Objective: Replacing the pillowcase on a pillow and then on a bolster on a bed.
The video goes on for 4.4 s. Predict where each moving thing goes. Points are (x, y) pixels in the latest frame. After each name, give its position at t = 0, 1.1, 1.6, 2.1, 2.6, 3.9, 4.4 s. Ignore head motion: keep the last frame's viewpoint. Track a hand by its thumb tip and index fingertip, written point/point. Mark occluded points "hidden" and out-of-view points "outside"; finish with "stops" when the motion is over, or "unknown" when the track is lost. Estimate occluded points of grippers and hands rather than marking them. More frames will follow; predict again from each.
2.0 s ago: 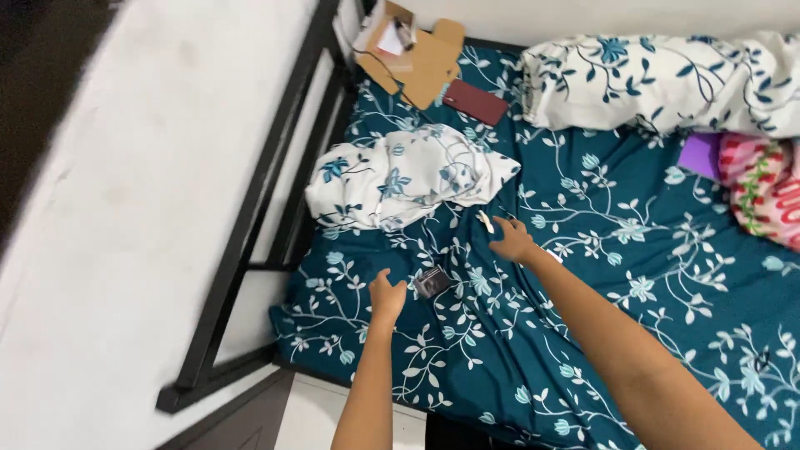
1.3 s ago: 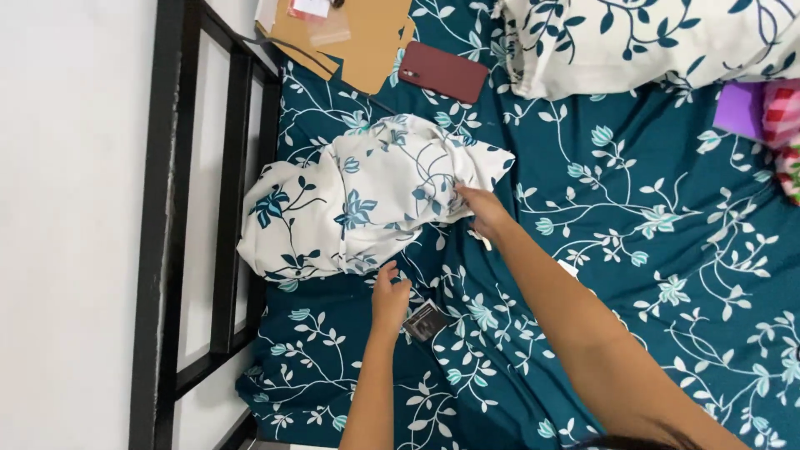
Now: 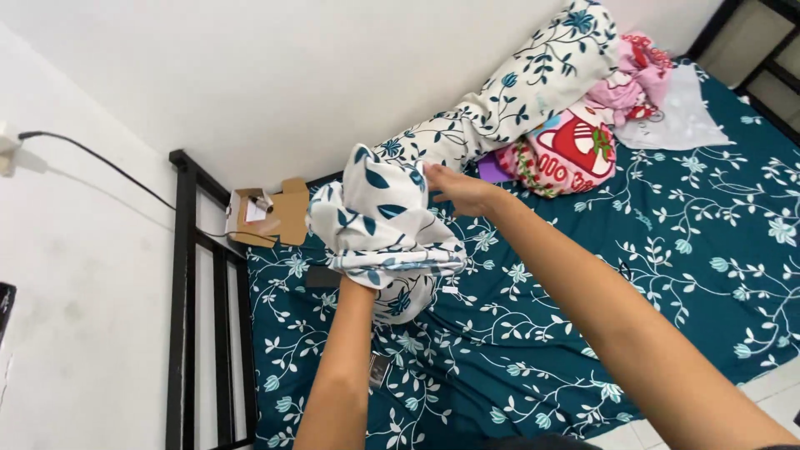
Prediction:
white pillowcase with teal floral print: (385, 235) (396, 236) (451, 210) (520, 231) (552, 213) (482, 223) (637, 244)
left hand: (382, 281)/(380, 277) (392, 213)/(371, 203) (399, 261)/(389, 248) (416, 218)/(401, 203) (439, 282)/(435, 281) (279, 122)/(276, 132) (353, 189)/(345, 213)
right hand: (424, 161)/(421, 165) (428, 190)/(429, 176) (561, 16)/(549, 13) (535, 57)/(517, 63) outside (759, 85)/(746, 78) outside

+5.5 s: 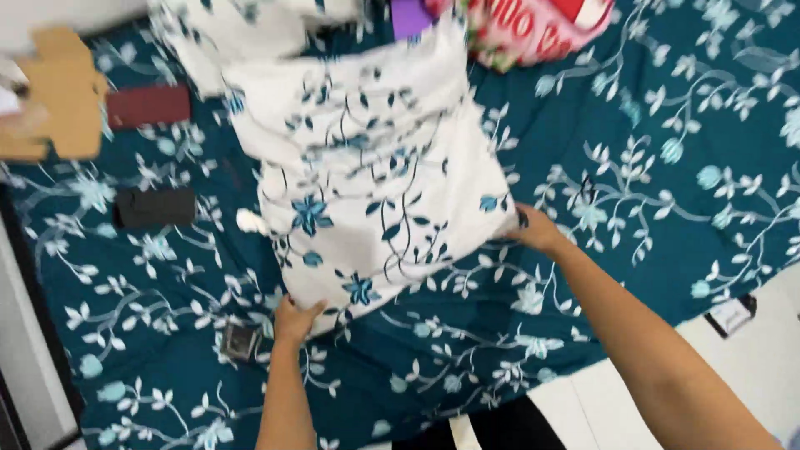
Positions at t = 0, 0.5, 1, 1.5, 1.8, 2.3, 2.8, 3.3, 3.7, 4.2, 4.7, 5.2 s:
white pillowcase with teal floral print: (372, 175) (374, 182) (410, 248) (421, 259) (413, 235) (388, 186) (378, 168) (382, 152) (388, 164) (410, 219) (408, 210) (408, 210)
left hand: (324, 303)/(295, 294) (290, 307)/(290, 304) (304, 390)/(307, 383) (313, 418)/(312, 414) (291, 389)/(292, 366) (281, 300)/(277, 268) (201, 157)/(199, 151) (286, 245)/(279, 248) (298, 275)/(300, 281) (305, 351)/(308, 347) (364, 190)/(349, 167) (279, 172)/(261, 133)
right hand: (503, 238)/(507, 209) (521, 192)/(516, 189) (572, 292)/(566, 286) (593, 335)/(590, 330) (584, 281)/(574, 275) (530, 205)/(522, 192) (505, 61)/(502, 63) (504, 156)/(513, 159) (514, 167)/(515, 175) (522, 230)/(536, 235) (379, 186)/(367, 158) (456, 84)/(436, 53)

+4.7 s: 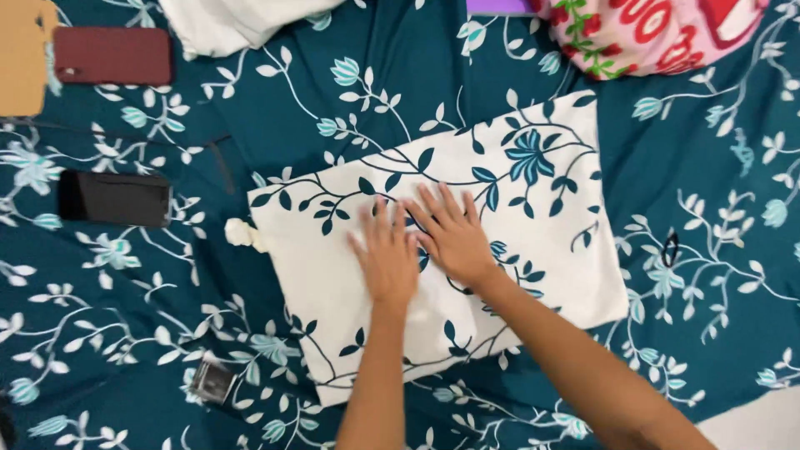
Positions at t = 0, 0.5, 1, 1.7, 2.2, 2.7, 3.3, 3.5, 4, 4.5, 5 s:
white pillowcase with teal floral print: (444, 247) (444, 247) (445, 228) (391, 212) (416, 233) (416, 233) (416, 233) (416, 233) (423, 228) stops
left hand: (406, 233)/(390, 200) (297, 192)/(278, 139) (255, 211)/(256, 196) (256, 389)/(264, 377) (291, 366)/(285, 346) (343, 188)/(319, 155) (375, 226)/(353, 196) (317, 255)/(295, 228) (270, 205)/(243, 208) (252, 189)/(241, 202) (242, 182)/(241, 196)
right hand: (427, 232)/(418, 195) (548, 105)/(531, 59) (602, 114)/(596, 93) (597, 263)/(578, 254) (550, 283)/(549, 272) (401, 178)/(393, 139) (401, 212)/(395, 174) (494, 191)/(504, 152) (529, 103)/(549, 103) (539, 76)/(541, 81) (517, 85)/(523, 88)

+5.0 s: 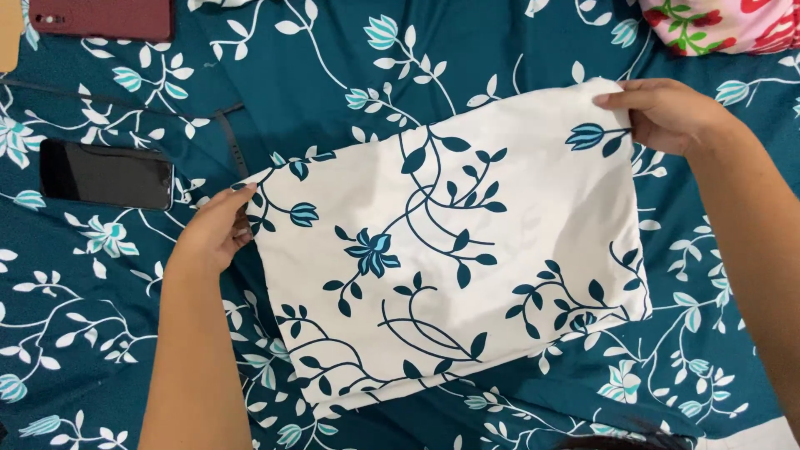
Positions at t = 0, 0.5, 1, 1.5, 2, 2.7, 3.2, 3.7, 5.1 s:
white pillowcase with teal floral print: (456, 247) (448, 245) (448, 245) (448, 245) (452, 266) (440, 203) (443, 208) (443, 208) (431, 201)
left hand: (249, 184)/(248, 200) (384, 211)/(353, 175) (309, 296)/(274, 270) (373, 410)/(348, 364) (320, 437)/(315, 413) (248, 229)/(261, 238) (343, 215)/(314, 191) (301, 226)/(274, 192) (229, 291)/(222, 277)
right hand: (594, 97)/(594, 101) (468, 191)/(469, 154) (590, 197)/(614, 154) (609, 332)/(601, 296) (659, 331)/(639, 313) (610, 105)/(600, 109) (484, 176)/(500, 135) (563, 149)/(578, 102) (652, 164)/(644, 148)

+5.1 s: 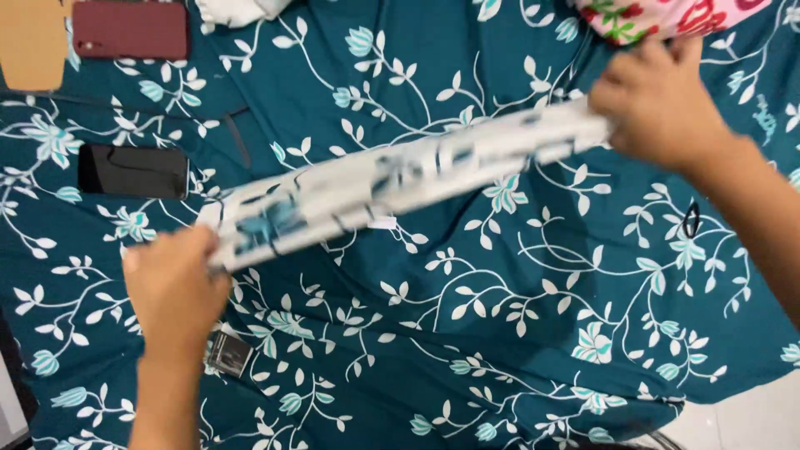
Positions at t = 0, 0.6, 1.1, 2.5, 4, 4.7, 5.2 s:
white pillowcase with teal floral print: (406, 177) (441, 238) (441, 238) (542, 197) (550, 214) (632, 343) outside
left hand: (226, 267)/(219, 253) (329, 295)/(293, 267) (326, 276)/(301, 251) (531, 258)/(532, 220) (495, 252)/(475, 218) (538, 332)/(550, 311) outside
right hand: (610, 129)/(600, 115) (504, 234)/(501, 200) (544, 184)/(554, 140) (653, 208)/(613, 183) (622, 198)/(651, 175) (747, 365)/(734, 357) outside

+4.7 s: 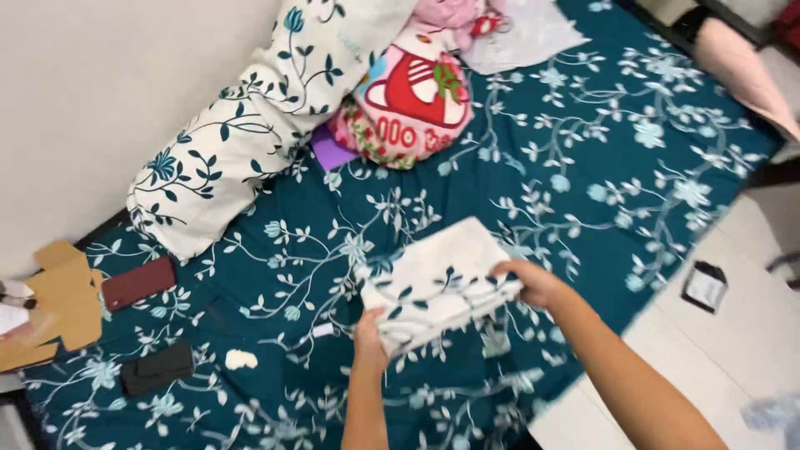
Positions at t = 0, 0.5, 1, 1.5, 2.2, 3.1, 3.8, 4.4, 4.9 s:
white pillowcase with teal floral print: (438, 285) (608, 314) outside outside outside outside outside outside outside
left hand: (379, 302)/(387, 291) (504, 258)/(526, 256) (773, 263)/(787, 258) outside outside outside outside outside outside
right hand: (493, 264)/(489, 264) (695, 321)/(683, 319) outside outside outside outside outside outside outside

